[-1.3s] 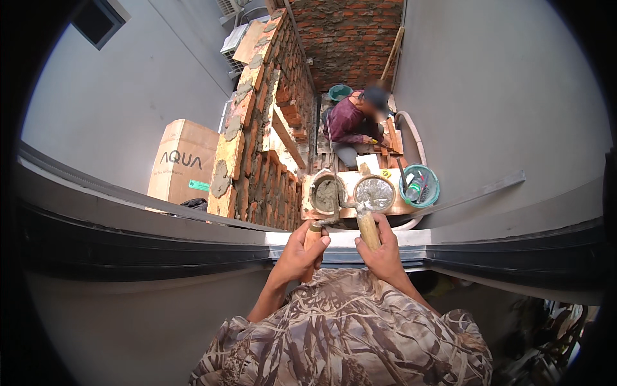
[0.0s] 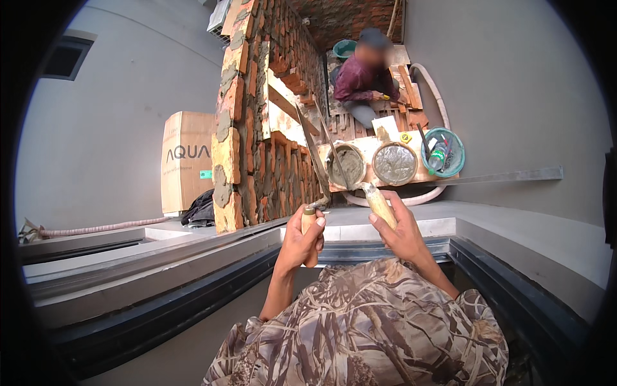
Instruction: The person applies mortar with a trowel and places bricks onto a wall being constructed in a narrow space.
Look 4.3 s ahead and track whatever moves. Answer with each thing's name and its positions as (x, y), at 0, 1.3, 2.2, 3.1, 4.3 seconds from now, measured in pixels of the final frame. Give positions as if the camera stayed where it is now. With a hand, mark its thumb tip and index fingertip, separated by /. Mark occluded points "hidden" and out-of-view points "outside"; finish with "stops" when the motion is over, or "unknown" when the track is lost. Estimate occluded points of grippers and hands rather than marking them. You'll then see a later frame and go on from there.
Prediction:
steel trowel with orange wooden handle: (321, 179) (328, 176) (305, 184) (300, 179) (287, 181)
steel trowel with pale yellow handle: (344, 178) (340, 183) (329, 225) (324, 208) (337, 186)
left hand: (324, 218)/(320, 218) (329, 210)/(330, 212) (292, 213)/(308, 221) (295, 204)/(308, 210) (284, 206)/(301, 209)
right hand: (373, 216)/(376, 198) (370, 221)/(373, 186) (364, 230)/(375, 219) (352, 214)/(358, 206) (356, 194)/(362, 186)

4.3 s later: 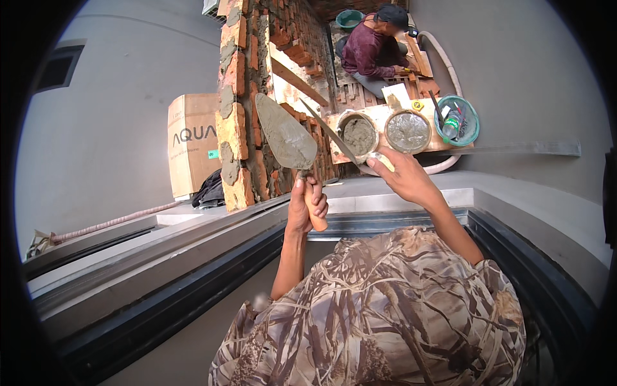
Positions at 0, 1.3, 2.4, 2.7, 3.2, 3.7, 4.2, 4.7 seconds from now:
steel trowel with orange wooden handle: (296, 152) (301, 169) (336, 150) (341, 150) (332, 155) (339, 163) (339, 150) (347, 156)
steel trowel with pale yellow handle: (349, 154) (352, 155) (348, 156) (351, 156) (355, 156) (362, 154) (391, 139) (410, 136)
left hand: (295, 178)/(313, 181) (294, 195)/(311, 204) (329, 177)/(332, 184) (334, 180)/(334, 187) (323, 184)/(325, 191) (327, 195)/(324, 204) (329, 173)/(331, 183) (347, 169)/(347, 170)
right hand: (371, 162)/(376, 153) (380, 171)/(384, 163) (376, 183)/(378, 167) (373, 186)/(376, 168) (380, 184)/(383, 167) (387, 183)/(389, 158) (410, 154)/(415, 142) (409, 151)/(412, 146)

